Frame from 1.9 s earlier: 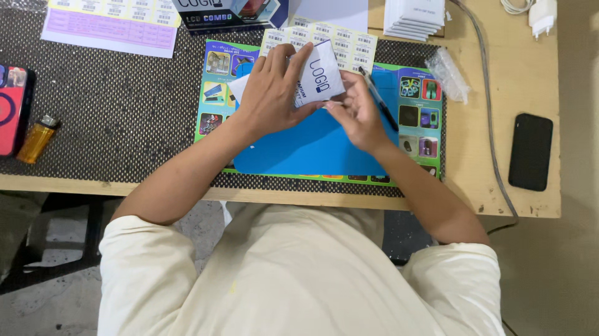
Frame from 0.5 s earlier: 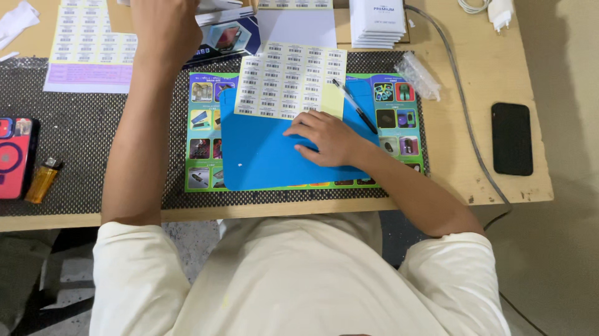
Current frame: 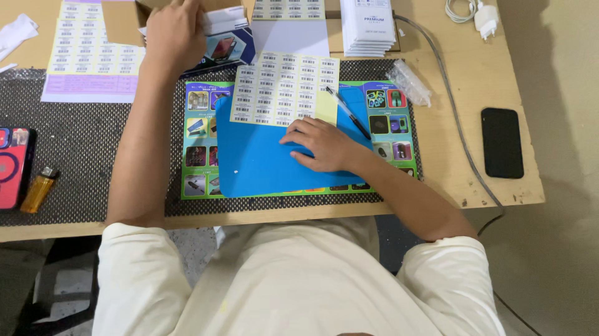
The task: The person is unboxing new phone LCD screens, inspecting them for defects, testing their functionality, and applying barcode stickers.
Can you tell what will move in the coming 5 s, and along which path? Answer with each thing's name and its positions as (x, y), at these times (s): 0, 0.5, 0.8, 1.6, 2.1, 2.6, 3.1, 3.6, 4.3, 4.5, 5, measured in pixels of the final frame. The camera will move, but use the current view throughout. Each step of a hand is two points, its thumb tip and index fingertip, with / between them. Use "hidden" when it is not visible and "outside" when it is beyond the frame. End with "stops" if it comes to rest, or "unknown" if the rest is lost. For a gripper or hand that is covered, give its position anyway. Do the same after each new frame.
white LOGIQ screen sleeve: (202, 19) (194, 30) (194, 30) (194, 30) hidden hidden hidden hidden hidden hidden hidden
white LOGIQ screen sleeve: (369, 16) (369, 16) (369, 16) (362, 39) (264, 97) (272, 128) (261, 122) (256, 117) (233, 112) stops
phone LCD screen with orange flex cable: hidden hidden hidden hidden hidden hidden hidden (322, 99) (317, 120) (292, 83) (291, 88)
left hand: (199, 15)/(201, 19) (245, 66)/(238, 59) (273, 120)/(269, 115) (274, 128)/(268, 118) (255, 100)/(266, 89) (265, 115)/(275, 101) (295, 151)/(282, 93) (289, 142)/(287, 95) (293, 140)/(304, 133) (275, 118)/(282, 110) (285, 137)/(277, 94)
right hand: (293, 159)/(282, 147) (293, 150)/(287, 146) (313, 114)/(322, 118) (374, 60)/(361, 40) (280, 138)/(272, 138) (318, 113)/(319, 104) (317, 110)/(315, 115) (330, 102)/(329, 108) (359, 88)/(350, 90) (315, 117)/(306, 107) (305, 133)/(305, 109)

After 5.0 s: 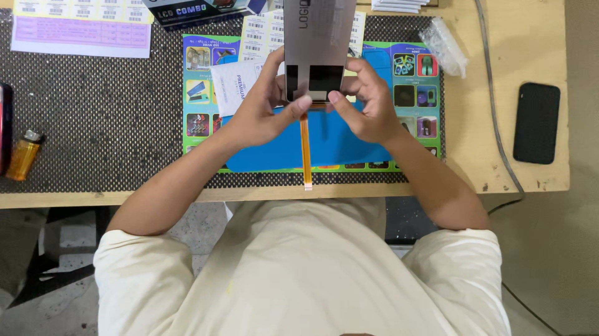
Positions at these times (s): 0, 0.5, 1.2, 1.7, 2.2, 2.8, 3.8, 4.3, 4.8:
phone LCD screen with orange flex cable: (318, 45) (327, 51) (331, 55) (325, 58) (328, 55) (359, 34) (358, 43) (332, 51) (302, 72)
left hand: (309, 106)/(301, 51) (321, 113)/(315, 72) (310, 105)/(330, 119) (313, 113)/(324, 125) (321, 112)/(313, 121) (315, 103)/(329, 109) (311, 134)/(328, 124) (309, 121)/(325, 109) (308, 114)/(319, 109)
right hand: (330, 101)/(332, 72) (339, 95)/(340, 75) (346, 91)/(344, 67) (342, 96)/(338, 73) (333, 99)/(338, 85) (361, 83)/(372, 67) (366, 66)/(374, 48) (341, 84)/(351, 74) (336, 104)/(328, 100)

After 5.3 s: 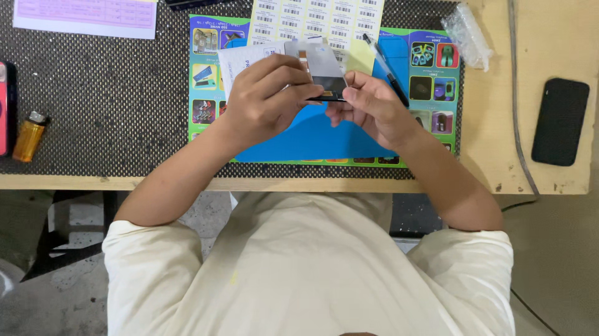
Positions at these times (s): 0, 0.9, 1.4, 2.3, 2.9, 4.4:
phone LCD screen with orange flex cable: (316, 69) (336, 30) (329, 22) (295, 28) (278, 34) (279, 35)
clear LOGIQ protective film: hidden (336, 30) (319, 44) (294, 78) (279, 85) (266, 84)
left hand: (319, 93)/(318, 91) (303, 71)/(293, 47) (305, 73)/(299, 46) (252, 65)/(256, 21) (233, 76)/(243, 50) (231, 71)/(228, 56)
right hand: (346, 98)/(337, 94) (400, 27)/(405, 20) (329, 92)/(334, 96) (363, 87)/(365, 83) (340, 100)/(345, 97) (329, 107)/(331, 102)

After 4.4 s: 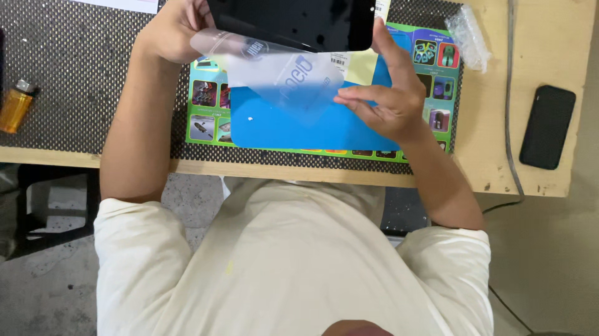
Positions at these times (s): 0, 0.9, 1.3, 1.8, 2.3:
phone LCD screen with orange flex cable: (293, 21) (326, 63) (326, 57) (331, 48) (329, 36)
clear LOGIQ protective film: (276, 69) (336, 48) (327, 45) (332, 43) (336, 36)
left hand: (240, 54)/(238, 38) (285, 52)/(295, 56) (270, 31)/(278, 27) (279, 32)/(290, 29) (282, 26)/(296, 23)
right hand: (338, 97)/(341, 91) (407, 35)/(400, 38) (400, 51)/(400, 56) (403, 48)/(400, 55) (412, 29)/(408, 21)

